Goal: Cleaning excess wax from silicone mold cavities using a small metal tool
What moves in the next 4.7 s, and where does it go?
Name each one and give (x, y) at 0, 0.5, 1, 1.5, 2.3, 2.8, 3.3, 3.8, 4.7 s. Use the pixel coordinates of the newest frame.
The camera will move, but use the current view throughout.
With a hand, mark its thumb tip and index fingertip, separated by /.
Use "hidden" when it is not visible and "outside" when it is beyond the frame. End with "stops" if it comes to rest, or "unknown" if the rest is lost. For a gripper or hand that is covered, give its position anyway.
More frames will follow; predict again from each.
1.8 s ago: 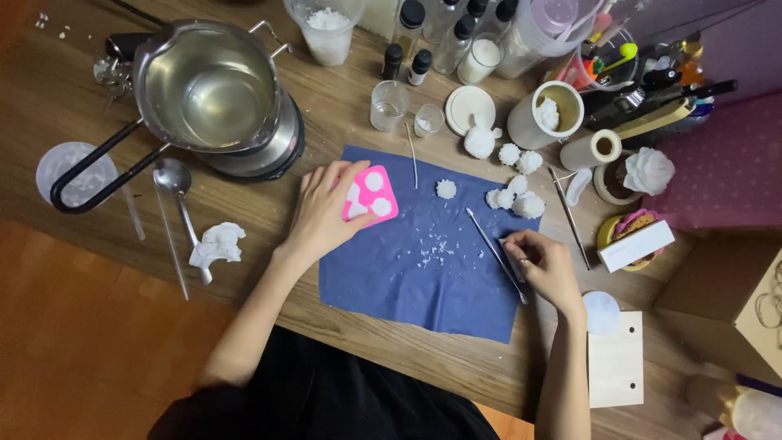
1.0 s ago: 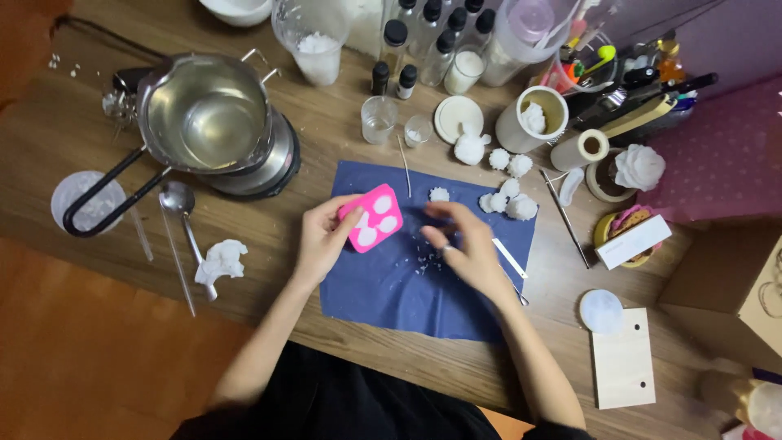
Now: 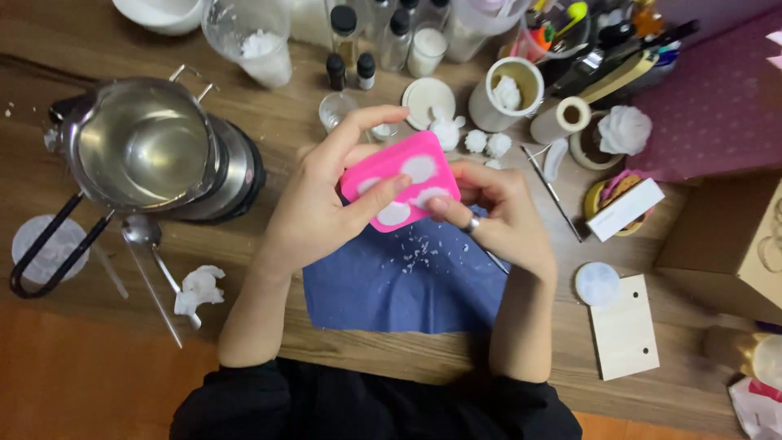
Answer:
pink silicone mold: (401, 182) (396, 179) (420, 157) (431, 168) (386, 215) (341, 262) (358, 259) (353, 255) (343, 251)
flat metal scraper blade: (490, 238) (490, 238) (490, 238) (490, 238) (490, 238) (488, 232) (488, 235) (500, 224) (384, 260)
left hand: (412, 179)/(408, 119) (392, 179)/(409, 139) (407, 157)/(416, 111) (421, 169)/(402, 133) (396, 224)/(374, 165) (342, 274)/(315, 231) (367, 278)/(330, 231) (346, 272)/(326, 238) (355, 277)/(357, 258)
right hand: (430, 202)/(420, 183) (398, 203)/(405, 168) (425, 168)/(458, 125) (439, 183)/(491, 132) (504, 228)/(513, 231) (497, 248)/(507, 242) (499, 246)/(510, 246) (518, 240)/(517, 241) (402, 271)/(398, 268)

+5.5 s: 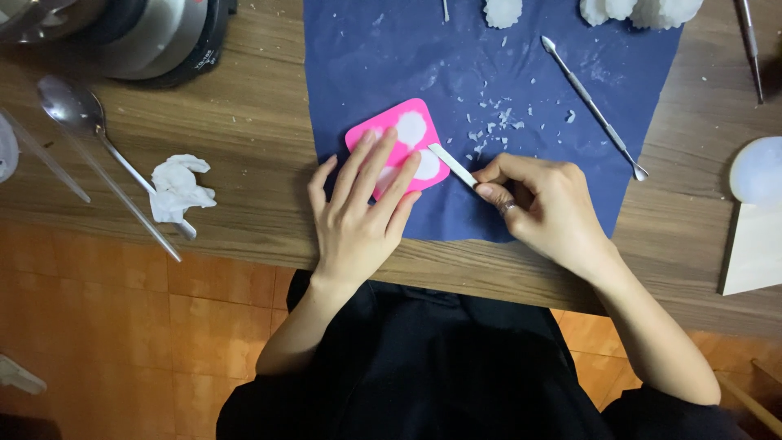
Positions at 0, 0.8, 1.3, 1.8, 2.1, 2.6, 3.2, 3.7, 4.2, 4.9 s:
flat metal scraper blade: (455, 166) (451, 165) (456, 171) (456, 174) (446, 169) (449, 176) (444, 171) (444, 174) (440, 173) (436, 176)
left hand: (421, 186)/(420, 157) (423, 186)/(422, 157) (423, 186)/(422, 156) (423, 187)/(422, 157) (424, 188)/(423, 158) (422, 187)/(410, 149) (410, 191)/(374, 133) (408, 189)/(367, 130) stops
right hand: (482, 186)/(480, 190) (477, 185)/(475, 192) (481, 188)/(480, 191) (480, 198)/(475, 196) (472, 194)/(467, 192) (471, 196)/(468, 193) (470, 196)/(471, 195) (469, 194)/(465, 193) (465, 198)/(463, 196) (463, 201)/(460, 198)

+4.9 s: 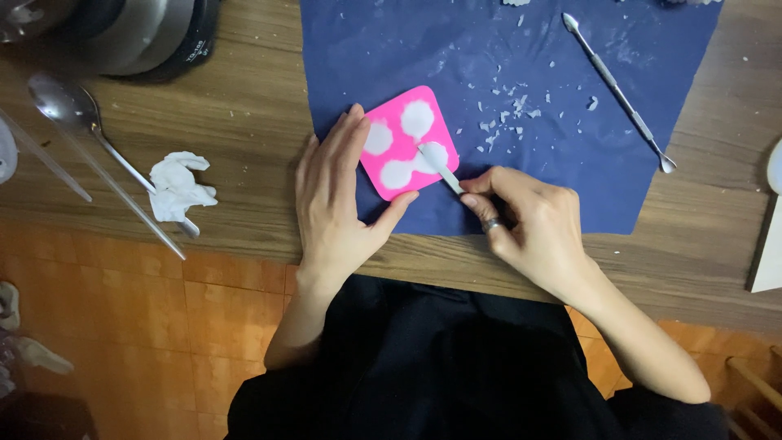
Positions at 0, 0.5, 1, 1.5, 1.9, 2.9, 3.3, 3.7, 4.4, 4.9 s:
pink silicone mold: (406, 143) (406, 143) (406, 141) (402, 141) (400, 146) (400, 146) (400, 146) (401, 149) (396, 165) (396, 165)
flat metal scraper blade: (442, 170) (442, 174) (432, 179) (469, 161) (516, 154) (544, 164) (514, 169) (447, 102) (447, 125) (443, 130)
thin white wax scrap: hidden hidden (415, 168) (419, 181) (451, 208) hidden hidden hidden hidden hidden
left hand: (413, 186)/(365, 124) (414, 187)/(366, 125) (411, 183)/(392, 139) (412, 163)/(414, 178) (446, 207)/(448, 208) outside (190, 129)/(184, 87) (440, 182)/(389, 104) (429, 199)/(400, 128) (435, 201)/(396, 137)
right hand: (471, 197)/(468, 194) (470, 201)/(469, 199) (466, 196)/(461, 195) (500, 190)/(495, 183) (536, 183)/(544, 169) (564, 195)/(583, 176) (543, 192)/(532, 178) (486, 119)/(481, 120) (481, 136)/(480, 138) (482, 137)/(475, 139)

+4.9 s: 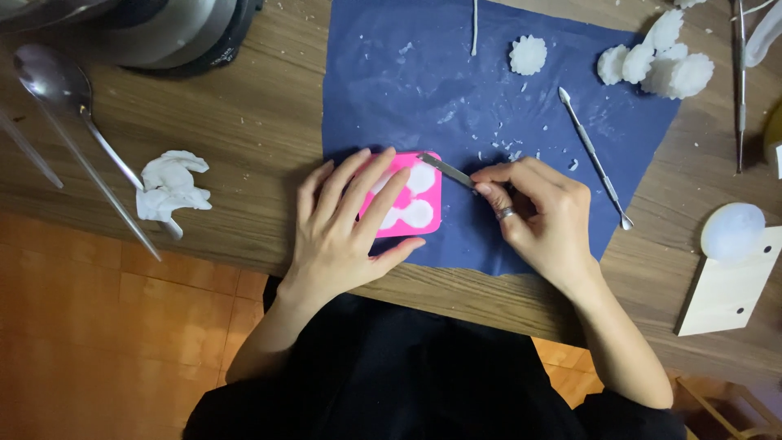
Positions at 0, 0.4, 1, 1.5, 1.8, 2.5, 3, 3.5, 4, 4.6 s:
right hand: (481, 182)/(475, 183) (479, 179)/(470, 183) (478, 178)/(470, 183) (475, 185)/(470, 188) (476, 181)/(468, 186) (476, 185)/(469, 188) (470, 186)/(461, 188) (474, 191)/(467, 193) (478, 195)/(469, 196) (469, 195)/(461, 193)

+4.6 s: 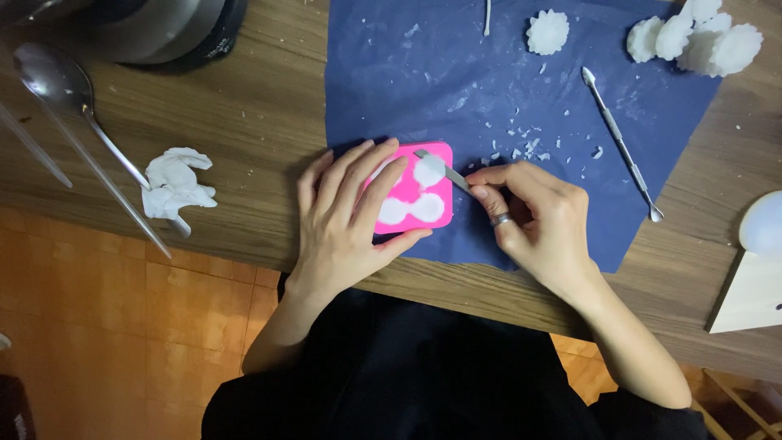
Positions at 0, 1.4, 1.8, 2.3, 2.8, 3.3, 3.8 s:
flat metal scraper blade: (446, 171) (444, 179) (447, 183) (442, 185) (439, 186) (442, 190) (458, 200)
left hand: (437, 221)/(403, 160) (439, 222)/(403, 161) (439, 223)/(402, 158) (441, 223)/(403, 159) (439, 224)/(402, 160) (440, 223)/(404, 159) (430, 174)/(432, 141)
right hand: (480, 187)/(472, 186) (477, 188)/(465, 188) (480, 191)/(469, 194) (477, 193)/(466, 193) (481, 195)/(465, 195) (482, 197)/(470, 198) (490, 205)/(483, 208)

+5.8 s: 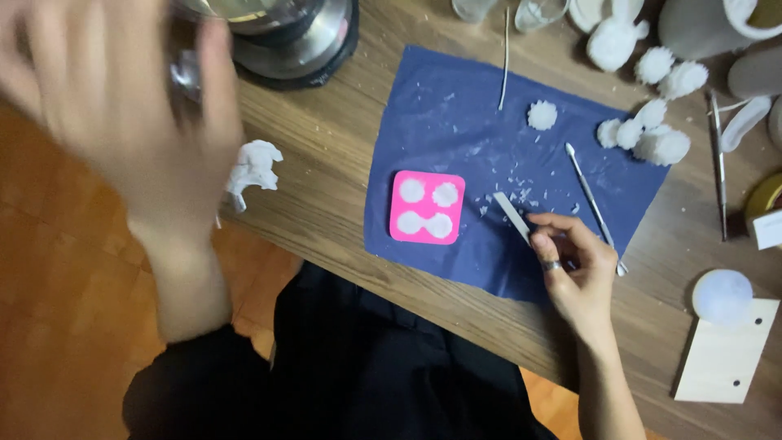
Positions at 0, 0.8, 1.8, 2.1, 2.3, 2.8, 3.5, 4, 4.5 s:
flat metal scraper blade: (512, 215) (475, 222) (460, 214) (459, 214) (463, 218) (455, 215) (454, 218) (458, 225) (452, 225)
right hand: (535, 232)/(530, 223) (503, 234)/(495, 232) (490, 226)/(483, 227) (490, 224)/(481, 226) (494, 228)/(485, 229) (488, 226)/(478, 229) (486, 229)/(477, 232) (490, 235)/(480, 239) (489, 236)/(477, 241)

